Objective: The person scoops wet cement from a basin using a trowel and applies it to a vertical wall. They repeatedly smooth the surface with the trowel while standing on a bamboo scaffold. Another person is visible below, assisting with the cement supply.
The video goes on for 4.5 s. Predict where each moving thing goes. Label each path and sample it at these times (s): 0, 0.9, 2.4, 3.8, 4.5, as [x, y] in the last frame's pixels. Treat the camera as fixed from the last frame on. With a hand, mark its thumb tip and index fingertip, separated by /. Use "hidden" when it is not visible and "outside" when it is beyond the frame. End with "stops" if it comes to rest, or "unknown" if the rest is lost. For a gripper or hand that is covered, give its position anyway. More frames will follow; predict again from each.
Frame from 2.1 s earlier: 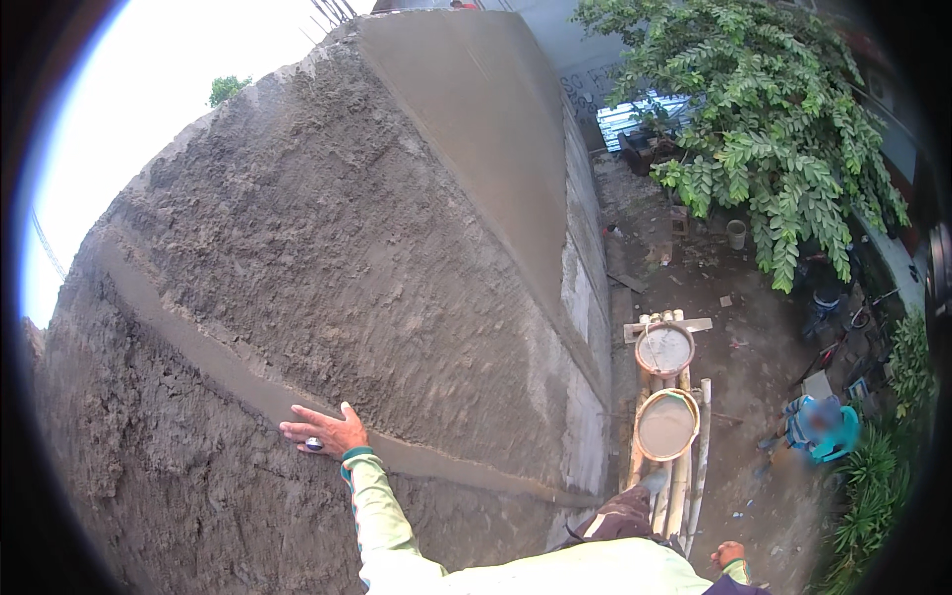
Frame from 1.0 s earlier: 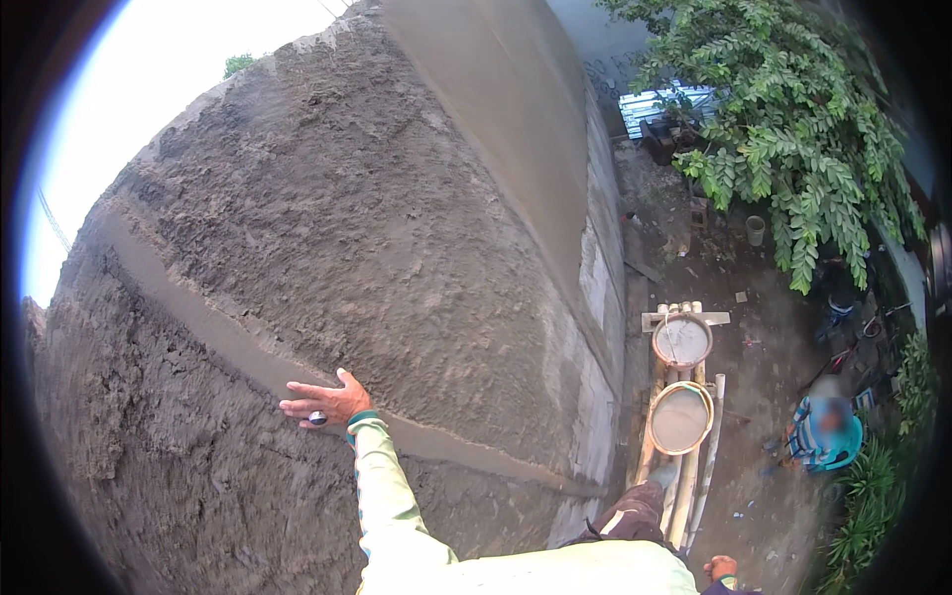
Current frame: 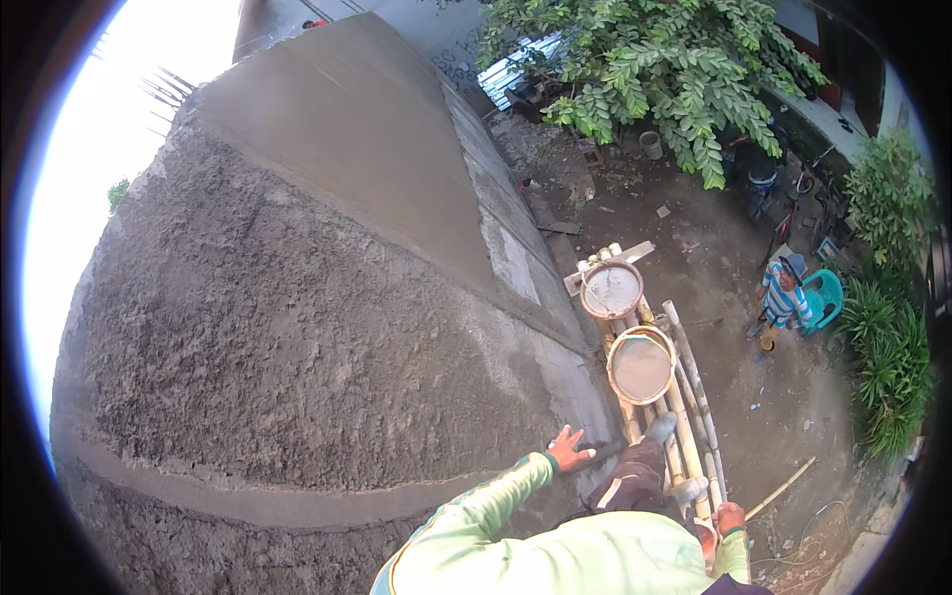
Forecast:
steel trowel with wooden handle: hidden [702, 545] [689, 570] hidden hidden
left hand: [592, 455]/[576, 432] [631, 480]/[653, 453] [642, 489]/[659, 462] [308, 488]/[263, 504] [308, 494]/[263, 511]
right hand: [722, 510]/[720, 506] [659, 535]/[658, 535] [652, 584]/[643, 588] [708, 444]/[711, 438] [698, 431]/[700, 426]

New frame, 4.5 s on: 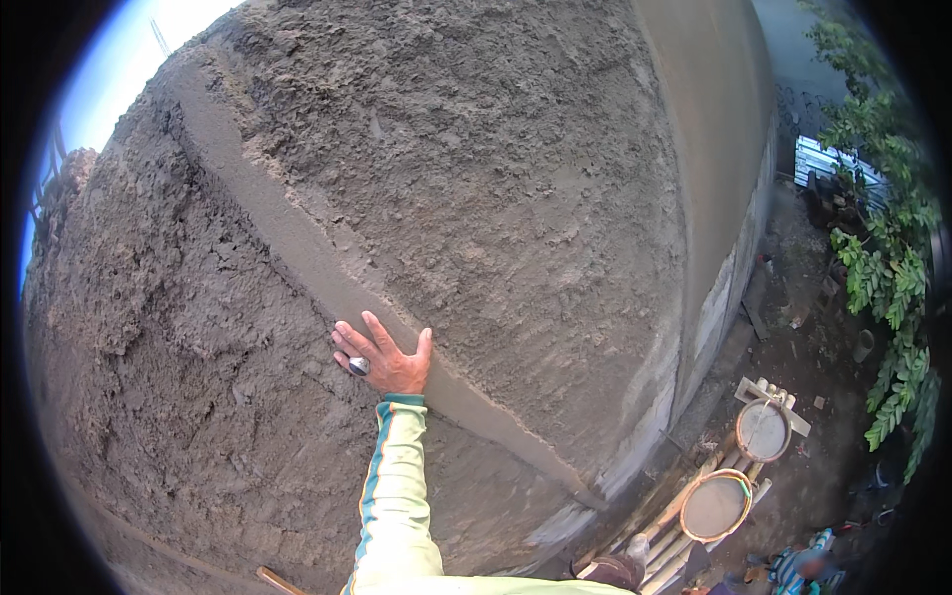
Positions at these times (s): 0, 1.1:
left hand: [426, 332]/[365, 312] [368, 319]/[319, 298]
right hand: [687, 585]/[692, 583] [720, 516]/[719, 525]

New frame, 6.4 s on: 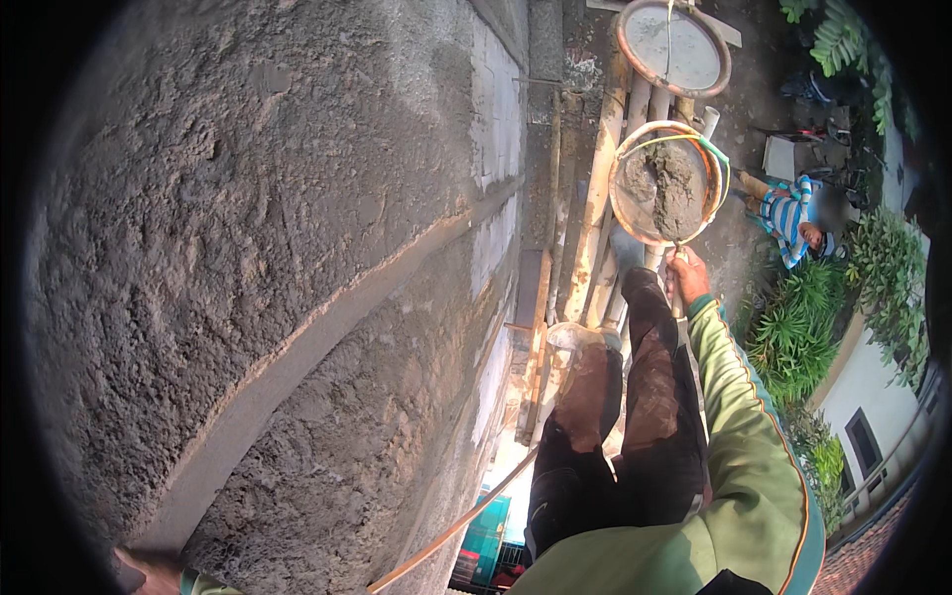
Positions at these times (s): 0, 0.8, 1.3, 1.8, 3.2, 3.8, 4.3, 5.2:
steel trowel with wooden handle: [672, 217] hidden hidden [472, 273] [658, 216] hidden hidden [701, 216]

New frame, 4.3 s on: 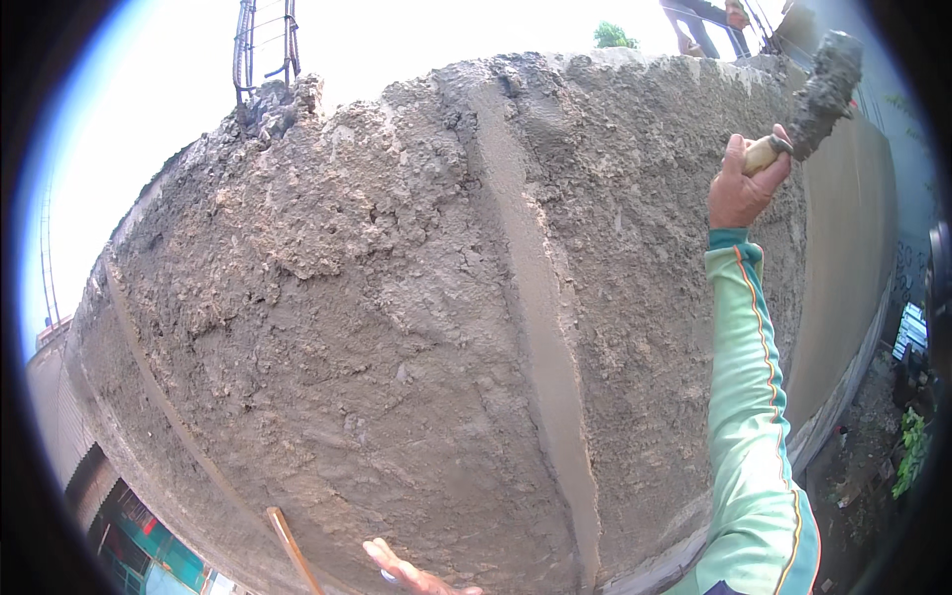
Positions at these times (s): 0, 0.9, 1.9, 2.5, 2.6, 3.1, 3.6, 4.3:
steel trowel with wooden handle: [814, 113] outside outside outside [746, 579] [908, 333] [632, 296] outside
left hand: [470, 587]/[378, 561] [543, 414]/[502, 390] unknown
right hand: [735, 138]/[768, 130] outside outside outside outside/[727, 591] [865, 308]/[883, 311] [651, 351]/[659, 321] outside

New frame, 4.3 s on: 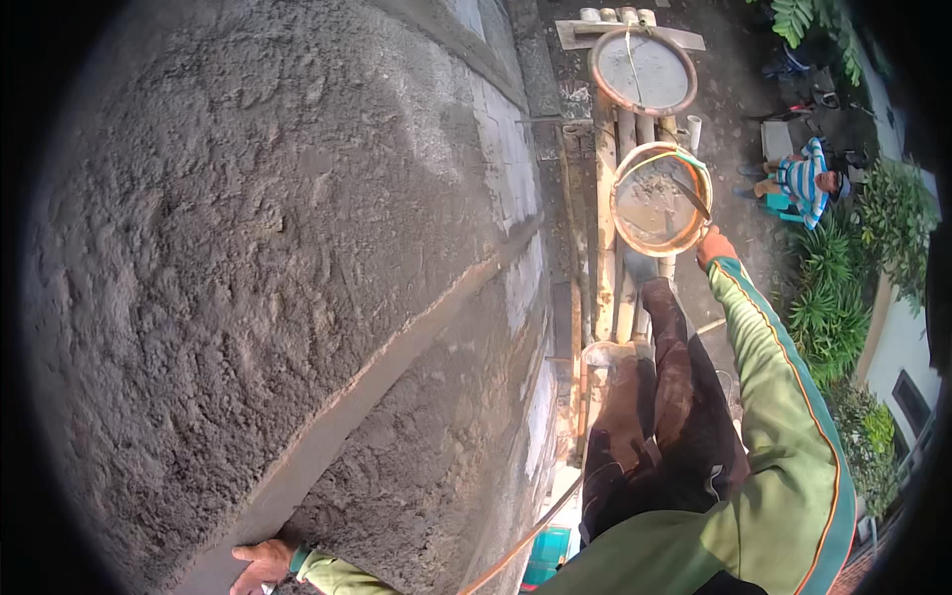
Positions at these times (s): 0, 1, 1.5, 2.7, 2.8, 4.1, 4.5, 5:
steel trowel with wooden handle: [695, 201] [672, 225] [778, 205] [612, 224] [626, 244] [670, 223] stops
left hand: [223, 548]/[226, 594] [212, 556]/outside [225, 539]/[214, 581] outside outside [233, 562]/[214, 593] [226, 540]/[206, 575] unknown
right hand: [696, 255]/[709, 248] [669, 255]/[671, 259] [760, 348]/[702, 277] [615, 270]/[613, 239] [646, 263]/[648, 236] [675, 238]/[677, 253] [672, 222]/[667, 235] [666, 254]/[667, 259]

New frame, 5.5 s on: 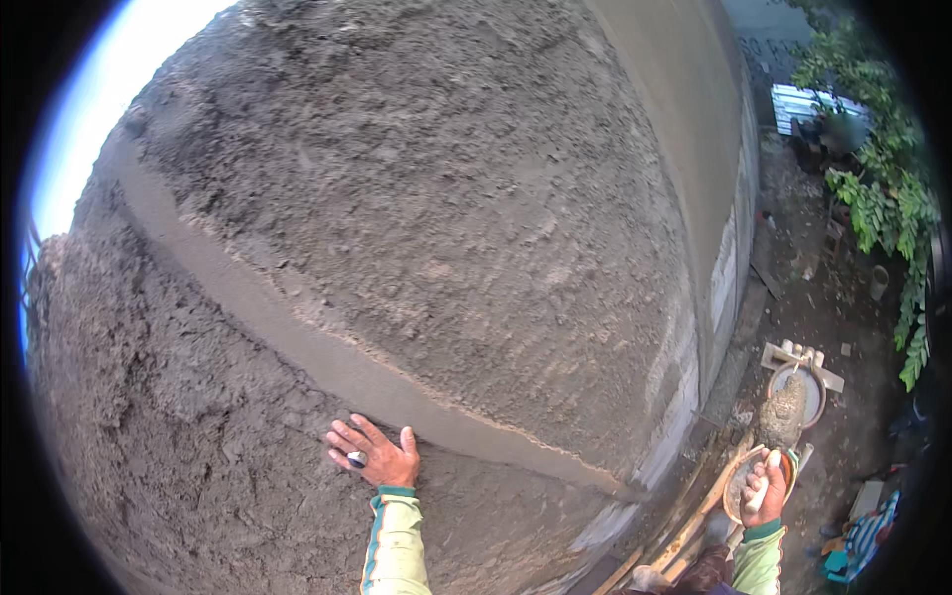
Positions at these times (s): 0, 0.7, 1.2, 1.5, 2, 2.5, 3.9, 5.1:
steel trowel with wooden handle: [779, 428] hidden [667, 359] [685, 392] [706, 439] [427, 227] [165, 247] [122, 201]
left hand: [401, 428]/[348, 417] [303, 419]/[209, 416] [301, 419]/[209, 417] [298, 419]/[207, 418] [282, 411]/[216, 416] [284, 407]/[225, 411] [281, 420]/[223, 423] [279, 412]/[223, 417]
right hand: [772, 458]/[767, 448] outside [688, 406]/[685, 381] [754, 463]/[761, 450] [723, 473]/[733, 459] [501, 306]/[498, 280] [204, 260]/[233, 249] [159, 199]/[188, 189]

